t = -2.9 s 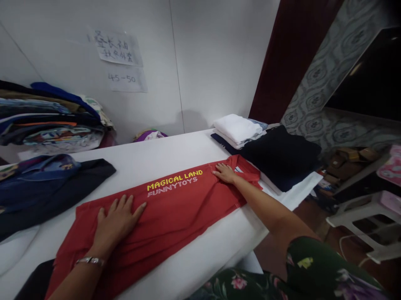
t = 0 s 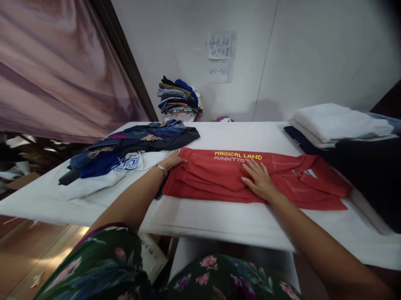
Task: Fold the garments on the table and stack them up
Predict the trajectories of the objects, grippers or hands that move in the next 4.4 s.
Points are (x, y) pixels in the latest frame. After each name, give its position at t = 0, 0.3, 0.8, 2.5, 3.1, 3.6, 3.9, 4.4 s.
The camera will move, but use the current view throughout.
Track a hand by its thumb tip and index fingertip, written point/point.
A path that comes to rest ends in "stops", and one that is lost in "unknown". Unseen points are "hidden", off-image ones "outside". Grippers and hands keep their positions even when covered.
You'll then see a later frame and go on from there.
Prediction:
red shirt with lettering: (245, 176) (243, 177) (247, 170) (296, 177) (291, 177) (282, 176) stops
right hand: (242, 179)/(240, 167) (232, 185)/(231, 174) (226, 179)/(225, 167) (339, 168)/(311, 164) (334, 167)/(319, 169) (297, 162)/(301, 148) (294, 164)/(299, 157) (294, 164)/(298, 157)

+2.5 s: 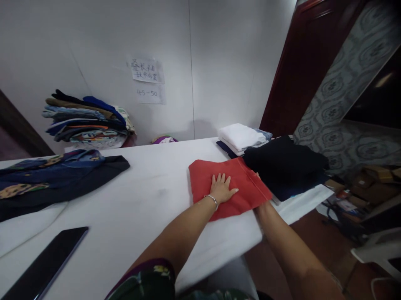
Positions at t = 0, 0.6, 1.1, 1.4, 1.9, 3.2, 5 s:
red shirt with lettering: (228, 187) (226, 189) (220, 189) (220, 189) (220, 189) (220, 191) (185, 205)
left hand: (239, 188)/(231, 176) (206, 171)/(200, 169) (206, 173)/(200, 169) (206, 174)/(200, 170) (215, 192)/(208, 179) (197, 162)/(192, 171) (161, 189)/(150, 190)
right hand: (250, 171)/(237, 172) (248, 170)/(242, 174) (227, 174)/(227, 161) (227, 174)/(230, 167) (228, 174)/(230, 167) (221, 189)/(221, 179) (234, 201)/(238, 190)

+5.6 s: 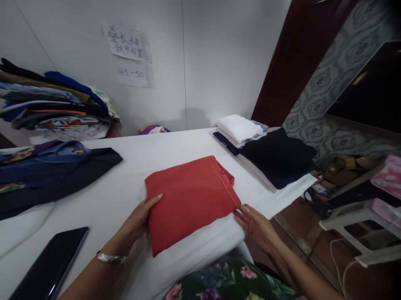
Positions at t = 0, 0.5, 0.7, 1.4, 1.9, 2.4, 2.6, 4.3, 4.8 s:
red shirt with lettering: (189, 198) (187, 200) (188, 201) (191, 201) (190, 199) (188, 199) (187, 200) (231, 158) (282, 140)
left hand: (165, 195)/(168, 195) (164, 197)/(162, 198) (163, 198)/(159, 199) (164, 204)/(160, 205) (165, 202)/(159, 204) (165, 200)/(159, 201) (166, 199)/(161, 196) (208, 153)/(203, 146) (276, 141)/(267, 142)
right hand: (245, 206)/(245, 205) (229, 191)/(227, 189) (226, 188)/(223, 184) (223, 181)/(223, 181) (217, 173)/(217, 169) (220, 176)/(223, 169) (228, 177)/(231, 171) (278, 143)/(272, 141) (310, 139)/(313, 141)

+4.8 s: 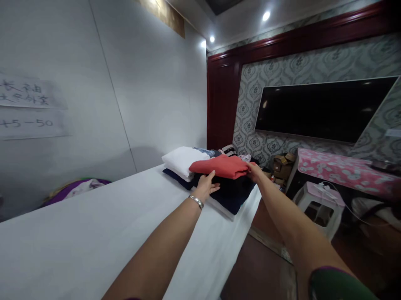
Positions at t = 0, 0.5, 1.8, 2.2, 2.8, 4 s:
red shirt with lettering: (222, 167) (226, 165) (211, 194) stops
left hand: (217, 170)/(212, 172) (216, 165)/(214, 168) (176, 239)/(174, 248) (111, 299)/outside outside unknown
right hand: (245, 159)/(248, 159) (246, 167)/(250, 160) (213, 167)/(212, 166) unknown

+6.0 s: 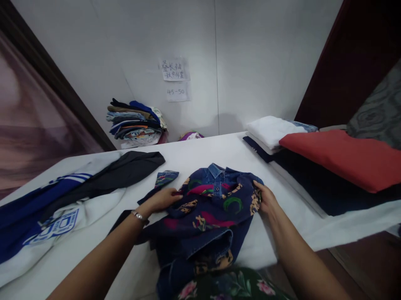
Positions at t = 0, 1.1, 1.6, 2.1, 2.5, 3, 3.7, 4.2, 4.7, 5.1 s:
blue patterned denim shirt: (207, 212) (209, 184) (203, 103) (207, 155) (207, 189) (207, 192) (209, 196) (210, 193) (210, 180) (209, 180)
right hand: (251, 182)/(249, 182) (261, 120)/(261, 115) outside (266, 61)/(265, 61) (227, 174)/(224, 172) (261, 200)/(262, 191) (276, 206)/(273, 194) (280, 193)/(276, 186) (256, 222)/(241, 204) (259, 203)/(247, 193)

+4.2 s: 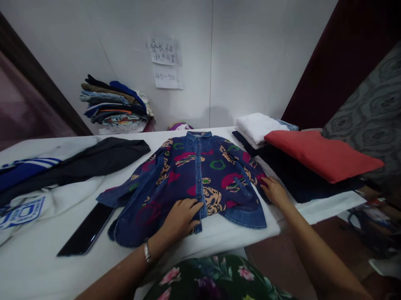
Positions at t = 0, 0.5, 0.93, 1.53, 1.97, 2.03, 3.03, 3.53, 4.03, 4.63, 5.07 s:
blue patterned denim shirt: (195, 183) (196, 170) (195, 171) (198, 187) (198, 186) (198, 186) (200, 191) stops
left hand: (198, 222)/(204, 208) (200, 183)/(192, 187) (203, 208)/(203, 186) (193, 233)/(200, 238) (192, 242)/(203, 234) (188, 242)/(202, 230) (128, 189)/(122, 189) unknown
right hand: (260, 185)/(258, 179) (237, 210)/(224, 194) (241, 193)/(231, 184) (250, 213)/(234, 207) (221, 229)/(211, 220) (215, 229)/(203, 218) (196, 231)/(185, 215) (197, 231)/(186, 216) (197, 232)/(187, 215) (194, 229)/(184, 213) (242, 196)/(237, 187)

